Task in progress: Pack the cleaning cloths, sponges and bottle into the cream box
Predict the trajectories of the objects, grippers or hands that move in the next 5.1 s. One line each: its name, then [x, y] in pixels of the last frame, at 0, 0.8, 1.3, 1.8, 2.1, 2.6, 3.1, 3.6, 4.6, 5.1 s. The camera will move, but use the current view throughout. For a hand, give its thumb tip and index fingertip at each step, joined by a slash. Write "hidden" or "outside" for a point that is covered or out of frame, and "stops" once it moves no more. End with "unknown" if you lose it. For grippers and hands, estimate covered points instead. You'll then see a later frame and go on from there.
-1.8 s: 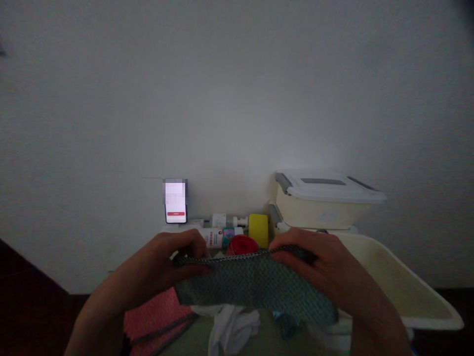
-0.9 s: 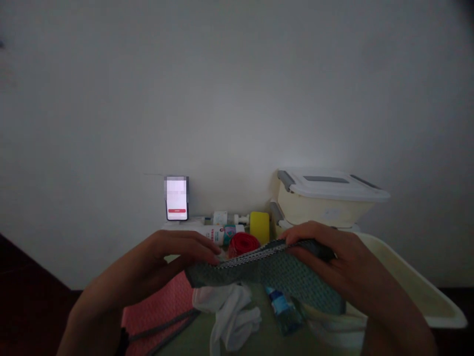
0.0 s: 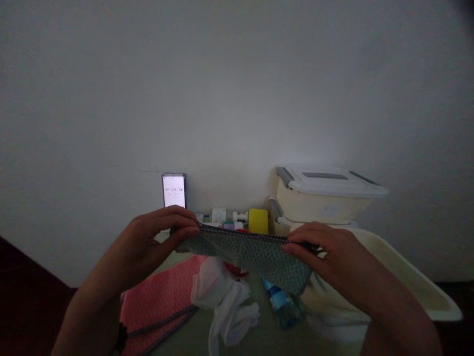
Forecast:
green woven cleaning cloth: [250, 253] [243, 243] [232, 232] [229, 282] [238, 303] [243, 286] [249, 261] [222, 258] [236, 232] [232, 284]
left hand: [195, 230]/[200, 233] [187, 232]/[195, 234] [176, 212]/[179, 201] [221, 241]/[227, 232] [235, 258]/[244, 247] [220, 242]/[221, 230] [226, 248]/[223, 206] [220, 214]/[223, 213] [212, 220]/[209, 203] [246, 247]/[244, 238]
right hand: [284, 247]/[281, 251] [302, 227]/[291, 223] [295, 227]/[291, 215] [260, 274]/[252, 239] [236, 265]/[232, 256] [254, 250]/[253, 243] [275, 217]/[273, 216] [277, 211]/[277, 185] [262, 224]/[259, 211] [239, 261]/[238, 233]

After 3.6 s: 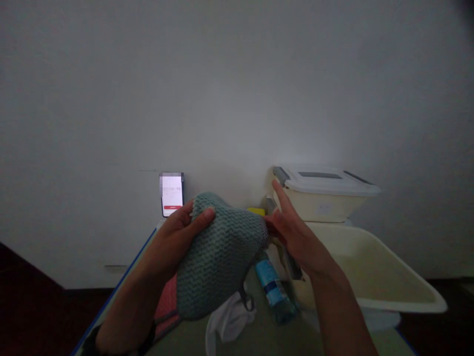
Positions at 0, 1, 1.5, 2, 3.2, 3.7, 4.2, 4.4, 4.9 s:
green woven cleaning cloth: [218, 255] [233, 230] [228, 280] [255, 248] [247, 253] [233, 251] [231, 238] [239, 233] [238, 258]
left hand: [217, 212]/[220, 211] [209, 218]/[206, 201] [242, 244]/[240, 235] [216, 247]/[217, 238] [216, 241]/[205, 241] [203, 234]/[190, 234] [207, 211]/[194, 210] [208, 213]/[199, 202] [223, 242]/[228, 219]
right hand: [272, 209]/[273, 184] [258, 222]/[255, 209] [235, 257]/[235, 230] [293, 227]/[290, 204] [267, 239]/[283, 244] [268, 246]/[278, 239] [247, 240]/[242, 230] [251, 229]/[253, 220] [241, 249]/[252, 239]

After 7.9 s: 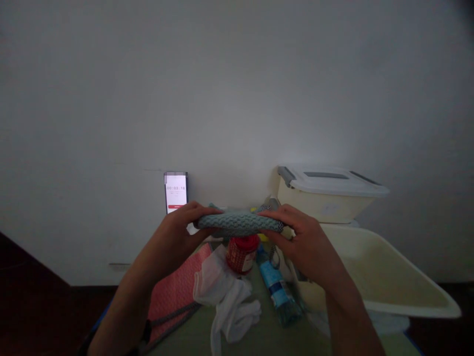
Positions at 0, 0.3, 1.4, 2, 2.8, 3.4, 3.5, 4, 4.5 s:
green woven cleaning cloth: [239, 222] [241, 220] [241, 217] [244, 215] [240, 209] [238, 216] [238, 214] [242, 216] [245, 217]
left hand: [215, 227]/[221, 215] [216, 214]/[220, 218] [221, 216]/[214, 207] [231, 239]/[221, 192] [225, 227]/[225, 215] [232, 229]/[227, 235] [230, 229]/[226, 234] [234, 232]/[227, 207] [236, 243]/[233, 220]
right hand: [265, 228]/[257, 215] [265, 223]/[265, 219] [267, 218]/[257, 216] [270, 209]/[266, 217] [270, 211]/[269, 205] [258, 225]/[262, 210] [257, 229]/[264, 208] [269, 221]/[271, 224] [272, 217]/[270, 224]

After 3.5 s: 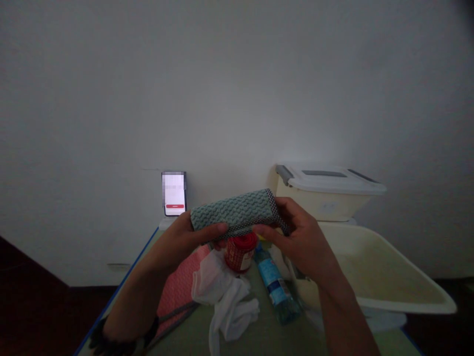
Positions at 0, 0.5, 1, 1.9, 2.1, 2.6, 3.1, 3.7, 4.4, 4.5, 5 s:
green woven cleaning cloth: [236, 213] [239, 214] [242, 216] [240, 209] [241, 210] [241, 209] [252, 208] [323, 223] [340, 241] [328, 233] [340, 230]
left hand: [227, 228]/[224, 233] [231, 231]/[224, 205] [233, 242]/[230, 218] [234, 224]/[225, 212] [238, 227]/[227, 215] [228, 228]/[228, 227] [244, 233]/[238, 209] [319, 246]/[309, 241] [303, 228]/[306, 222] [300, 227]/[312, 224] [344, 265]/[354, 276]
right hand: [255, 227]/[261, 206] [266, 220]/[268, 223] [269, 216]/[267, 222] [259, 223]/[253, 209] [258, 220]/[261, 211] [268, 219]/[259, 219] [269, 206]/[280, 191] [330, 215]/[325, 209] [352, 217]/[332, 232] [339, 234]/[323, 219] [327, 220]/[319, 222]

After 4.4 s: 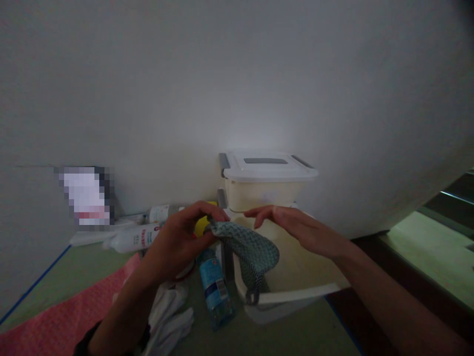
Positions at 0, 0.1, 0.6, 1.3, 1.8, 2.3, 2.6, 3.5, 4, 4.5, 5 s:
green woven cleaning cloth: [250, 247] [241, 238] [260, 230] [280, 263] [275, 266] [271, 267] [266, 266] stops
left hand: [222, 232]/[224, 225] [222, 230]/[230, 227] [260, 269]/[267, 281] [249, 252]/[254, 255] [250, 254]/[253, 259] [251, 254]/[253, 259] [252, 254]/[253, 260] [175, 248]/[180, 242] [138, 258]/[147, 251] [142, 265]/[152, 255] [139, 271]/[151, 257]
right hand: [270, 215]/[255, 231] [255, 236]/[249, 217] [257, 216]/[250, 218] [276, 251]/[265, 245] [271, 255]/[274, 252] [284, 285]/[257, 244] [280, 284]/[255, 246] [227, 246]/[230, 247] [163, 265]/[163, 267] [167, 265]/[170, 240] [174, 256]/[166, 243]

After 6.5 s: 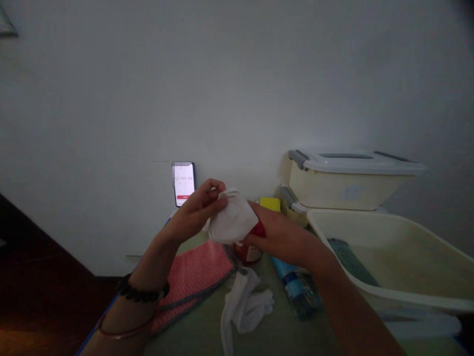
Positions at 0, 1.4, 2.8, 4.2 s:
white glove: [232, 218] [230, 207] [237, 260] [235, 269]
white glove: [247, 303] [247, 303] [247, 303] [251, 250]
left hand: [228, 202]/[224, 195] [214, 193]/[220, 195] [230, 249]/[232, 256] [245, 224]/[239, 234]
right hand: [246, 234]/[236, 210] [246, 214]/[249, 208] [257, 248]/[247, 228] [252, 221]/[255, 228]

